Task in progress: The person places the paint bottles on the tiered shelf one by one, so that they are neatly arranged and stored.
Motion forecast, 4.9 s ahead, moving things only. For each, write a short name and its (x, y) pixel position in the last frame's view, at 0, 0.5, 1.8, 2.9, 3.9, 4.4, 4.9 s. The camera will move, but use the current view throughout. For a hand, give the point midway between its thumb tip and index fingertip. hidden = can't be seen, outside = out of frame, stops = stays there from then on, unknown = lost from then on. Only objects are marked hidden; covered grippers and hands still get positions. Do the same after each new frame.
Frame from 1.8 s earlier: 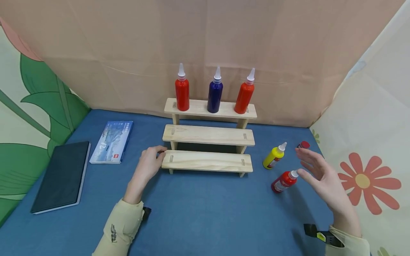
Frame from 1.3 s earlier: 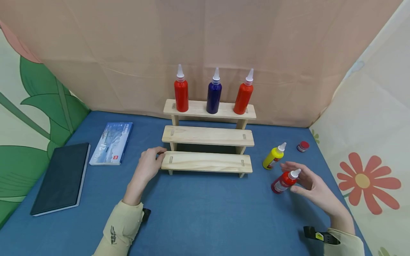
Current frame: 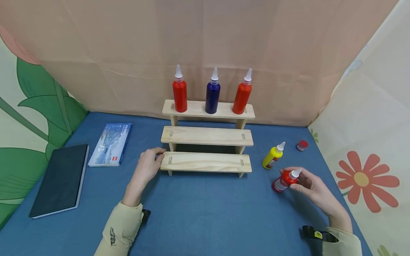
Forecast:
red paint bottle with white nozzle: (284, 181) (284, 181) (274, 157) (257, 131) (244, 128) stops
right hand: (284, 177) (283, 176) (273, 147) (256, 120) (241, 118) (241, 118) (249, 122)

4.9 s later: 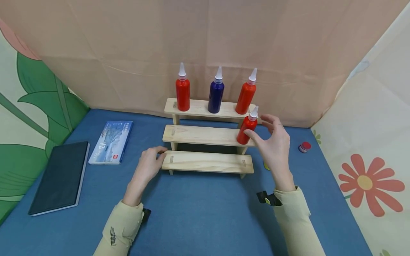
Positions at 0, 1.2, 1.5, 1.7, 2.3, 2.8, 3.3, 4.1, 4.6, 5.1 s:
yellow paint bottle with white nozzle: (267, 165) (267, 165) (267, 165) (267, 165) (276, 158) (275, 158) (277, 161) (273, 163) (274, 159) (272, 157)
right hand: (252, 123) (292, 146) (288, 148) (283, 150) (277, 152) (275, 153) (276, 156) (271, 156) (271, 148) (269, 145)

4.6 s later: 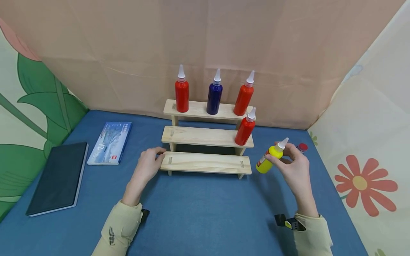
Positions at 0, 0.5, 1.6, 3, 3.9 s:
yellow paint bottle with white nozzle: (270, 158) (268, 155) (253, 144) (221, 126) (212, 125)
right hand: (268, 149) (266, 146) (251, 134) (216, 118) (206, 119)

